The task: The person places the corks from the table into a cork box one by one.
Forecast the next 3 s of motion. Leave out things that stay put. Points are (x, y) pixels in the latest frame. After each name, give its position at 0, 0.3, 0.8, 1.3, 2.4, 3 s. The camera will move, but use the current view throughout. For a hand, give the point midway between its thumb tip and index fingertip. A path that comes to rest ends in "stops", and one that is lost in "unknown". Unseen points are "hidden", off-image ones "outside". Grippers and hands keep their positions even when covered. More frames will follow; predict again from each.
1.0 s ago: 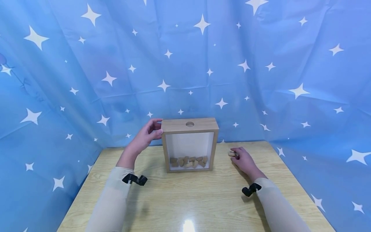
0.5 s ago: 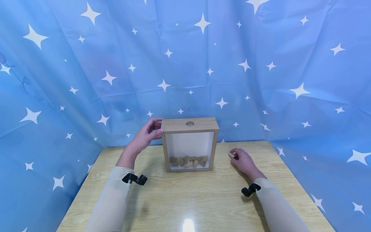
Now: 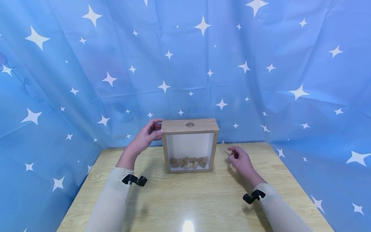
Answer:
tan wine cork: (228, 152) (230, 142) (228, 127) (223, 119) (199, 118) (191, 123)
right hand: (233, 153) (235, 144) (234, 129) (230, 122) (206, 120) (199, 123)

